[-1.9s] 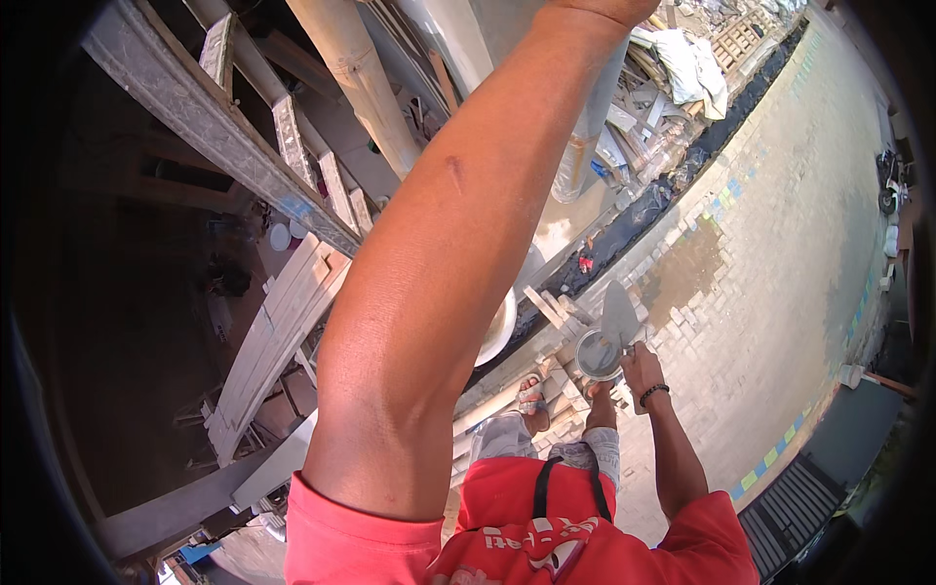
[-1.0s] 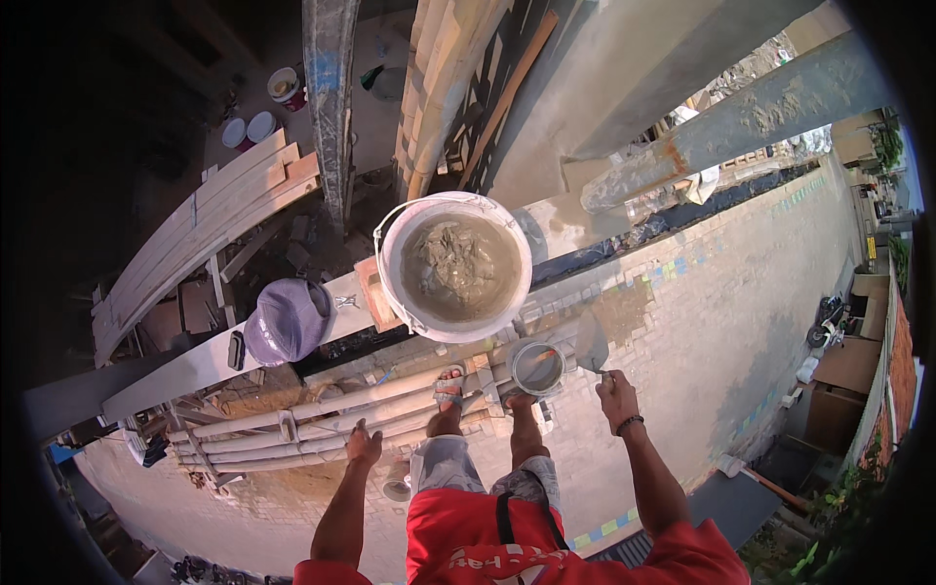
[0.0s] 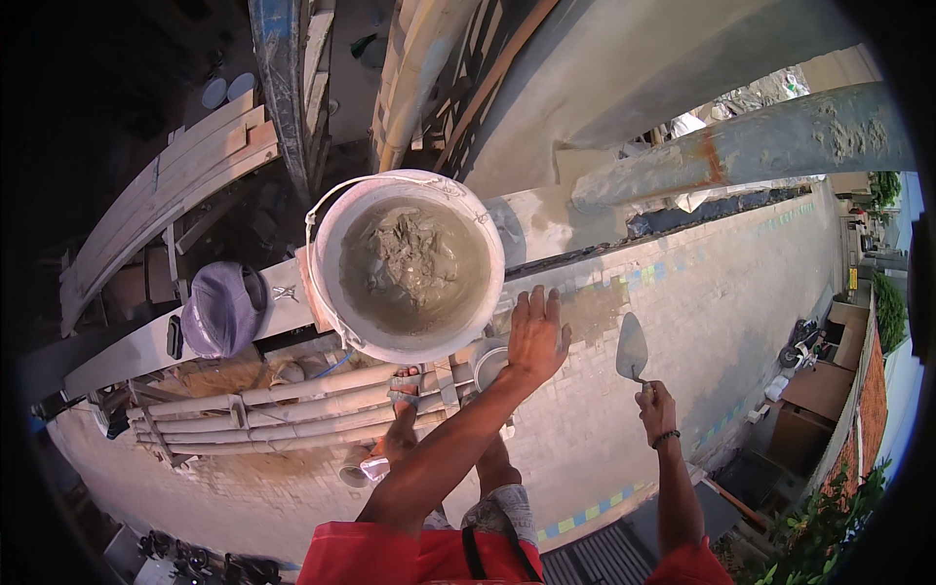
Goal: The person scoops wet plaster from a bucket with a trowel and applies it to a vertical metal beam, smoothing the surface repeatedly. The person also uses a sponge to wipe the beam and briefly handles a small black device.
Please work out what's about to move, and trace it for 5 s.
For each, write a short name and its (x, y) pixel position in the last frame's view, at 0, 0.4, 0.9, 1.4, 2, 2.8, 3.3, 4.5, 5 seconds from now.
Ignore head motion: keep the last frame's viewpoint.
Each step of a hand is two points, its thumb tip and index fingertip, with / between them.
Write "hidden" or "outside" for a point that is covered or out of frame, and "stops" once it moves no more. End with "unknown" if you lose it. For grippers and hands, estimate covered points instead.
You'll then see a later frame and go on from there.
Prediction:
pointed steel trowel with wooden handle: (633, 361) (672, 290) (652, 231) (627, 176) (616, 178) (645, 345) hidden (564, 296) (547, 208)
left hand: (566, 330)/(551, 290) (537, 201)/(509, 174) stops
right hand: (642, 393)/(645, 390) (690, 323)/(695, 307) (697, 200)/(696, 184) (664, 189)/(658, 173) (656, 206)/(654, 191) (657, 381)/(663, 369) (525, 422)/(527, 426) (550, 346)/(565, 325) (535, 214)/(536, 219)

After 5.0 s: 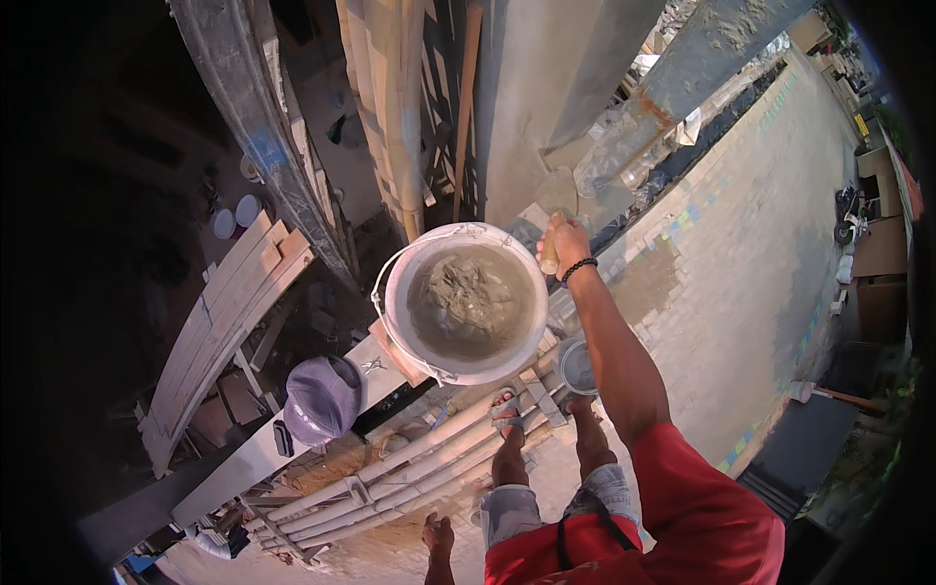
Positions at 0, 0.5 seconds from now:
pointed steel trowel with wooden handle: (556, 209) (570, 262)
left hand: (446, 518)/(434, 513) (518, 402)/(503, 377)
right hand: (548, 219)/(551, 222) (561, 331)/(580, 300)

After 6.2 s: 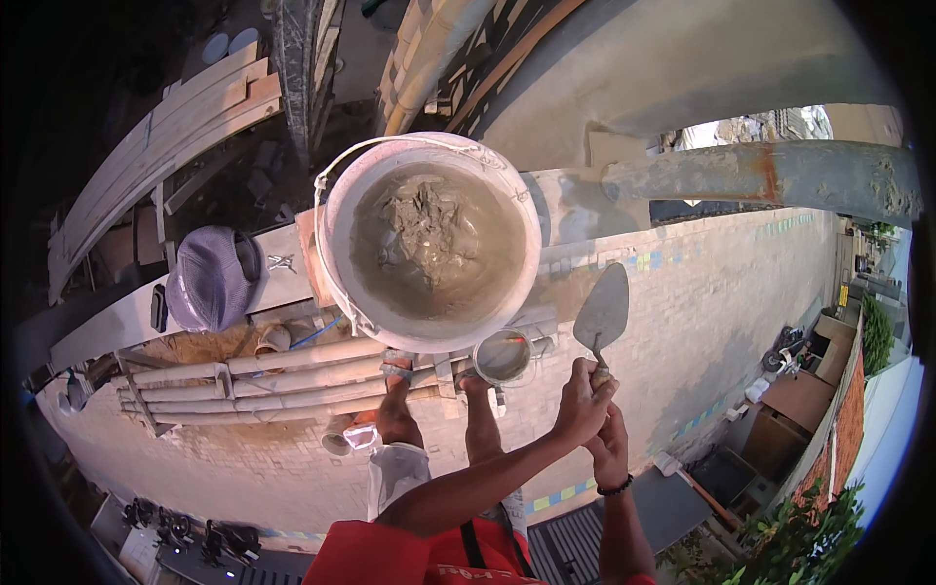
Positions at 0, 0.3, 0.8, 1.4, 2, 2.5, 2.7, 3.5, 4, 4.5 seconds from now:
pointed steel trowel with wooden handle: (600, 328) (668, 327) (699, 220) (654, 160) (653, 162) (648, 169) (670, 171) (660, 176) (649, 171) (694, 252)
left hand: (616, 380)/(598, 371) (608, 298)/(595, 270) (574, 179)/(560, 148) (572, 186)/(558, 153) unknown
right hand: (594, 423)/(596, 409) (656, 382)/(659, 372) (717, 258)/(720, 240) (698, 200)/(696, 180) (692, 184)/(685, 164) (692, 199)/(688, 182) (696, 219)/(694, 202) (689, 231)/(692, 216) (687, 241)/(690, 227) (693, 265)/(700, 253)

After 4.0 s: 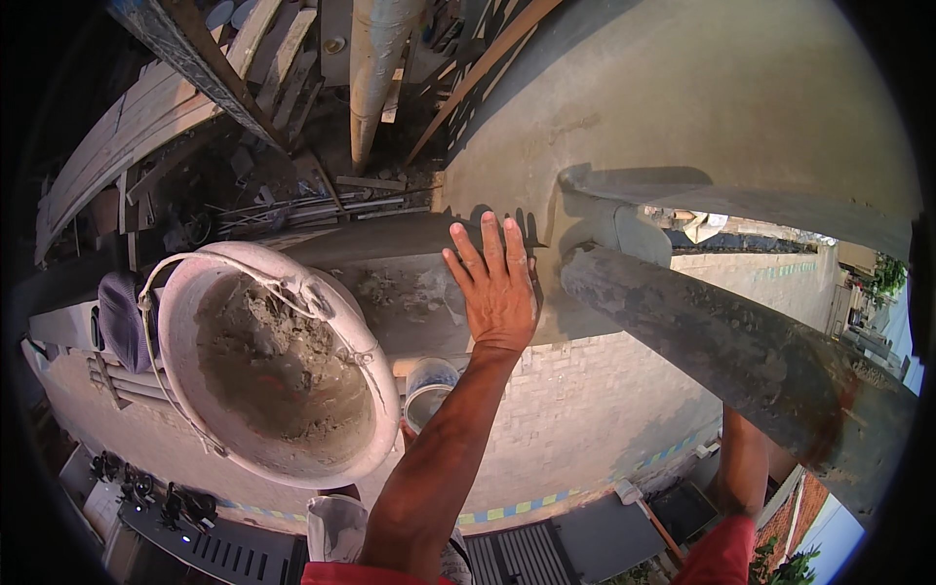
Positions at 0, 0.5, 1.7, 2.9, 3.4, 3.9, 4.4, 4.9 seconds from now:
pointed steel trowel with wooden handle: (648, 243) (680, 355) (607, 361) (544, 342) (540, 368) (585, 388) (580, 385) (543, 371)
left hand: (525, 265)/(507, 220) (525, 260)/(508, 216) (519, 249)/(505, 208) (524, 248)/(507, 209) stops
right hand: (672, 349)/(683, 327) (673, 373)/(687, 356) (603, 410)/(616, 393) (532, 354)/(536, 343) (524, 378)/(533, 368) (574, 428)/(581, 422) (566, 425)/(576, 417) (525, 396)/(531, 384)

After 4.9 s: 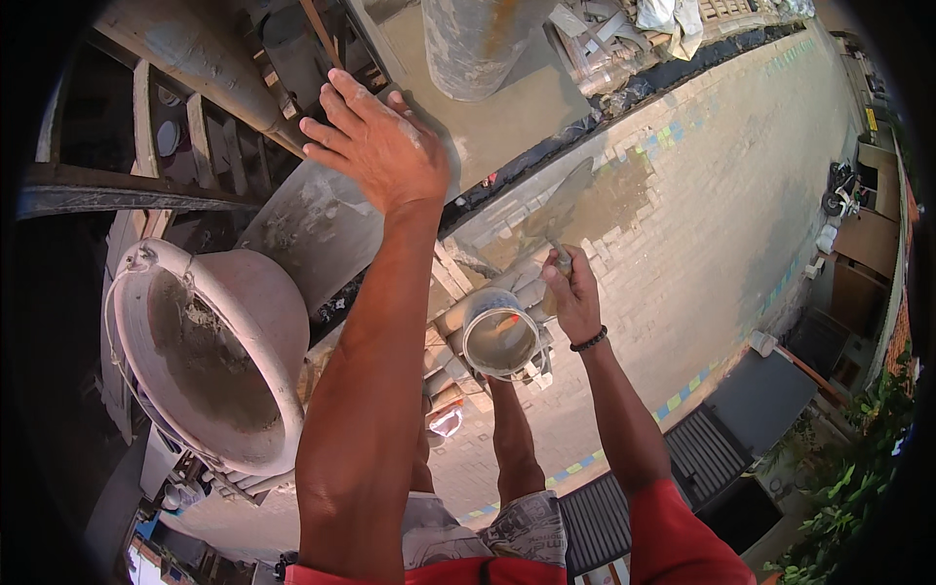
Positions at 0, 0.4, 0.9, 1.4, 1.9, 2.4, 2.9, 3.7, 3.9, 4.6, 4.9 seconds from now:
pointed steel trowel with wooden handle: (556, 230) (487, 203) (470, 215) (489, 193) (589, 224) (544, 234) (548, 242) (490, 203) (457, 248) (468, 353) (490, 385)
left hand: (394, 98)/(334, 76) (382, 100)/(322, 75) (382, 98)/(322, 77) (379, 98)/(320, 77) (378, 104)/(321, 80) (374, 110)/(323, 80) (371, 112)/(323, 79) (375, 104)/(330, 72) (382, 105)/(335, 73) (374, 101)/(324, 72) (372, 97)/(318, 74)
right hand: (550, 269)/(553, 253) (485, 247)/(489, 230) (476, 263)/(480, 247) (486, 252)/(481, 239) (598, 296)/(608, 274) (573, 305)/(584, 284) (547, 290)/(547, 268) (482, 252)/(482, 239) (465, 295)/(469, 279) (475, 393)/(473, 378) (509, 391)/(501, 403)

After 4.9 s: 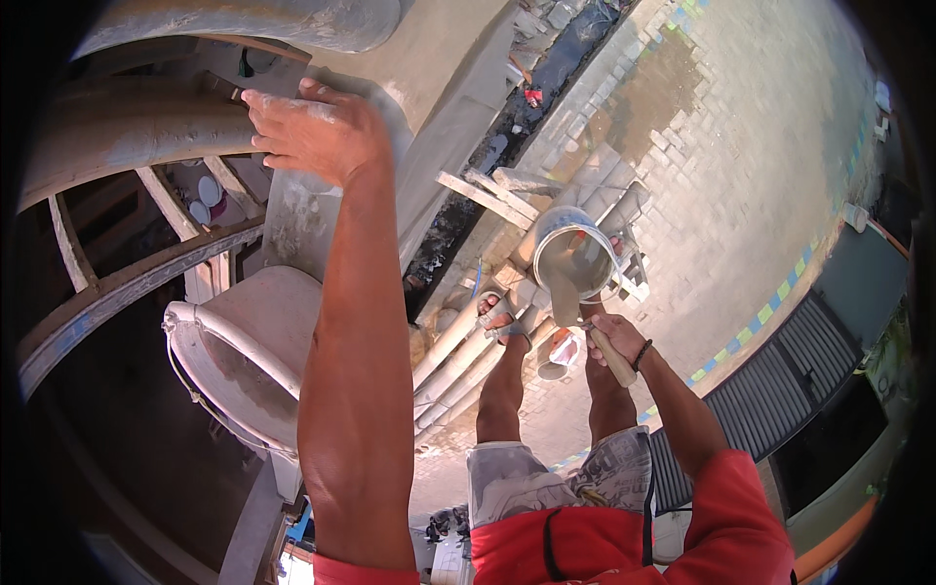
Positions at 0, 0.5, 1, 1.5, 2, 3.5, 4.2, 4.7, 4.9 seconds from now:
pointed steel trowel with wooden handle: (573, 313) (587, 293) (530, 447) (278, 386) (299, 370) (483, 160) (484, 153) (581, 146) (581, 105)
left hand: (310, 86)/(248, 98) (313, 108)/(247, 123) (443, 445)/(434, 429) (366, 466)/(328, 446) (386, 469)/(356, 444) (443, 431)/(429, 412) (445, 424)/(432, 405) (449, 420)/(434, 401) (452, 418)/(436, 399)
right hand: (594, 316)/(588, 330) (603, 310)/(606, 314) (576, 509)/(576, 457) (271, 386)/(265, 354) (295, 368)/(285, 333) (476, 184)/(488, 168) (473, 175)/(487, 158) (597, 219)/(613, 188) (628, 177)/(637, 148)

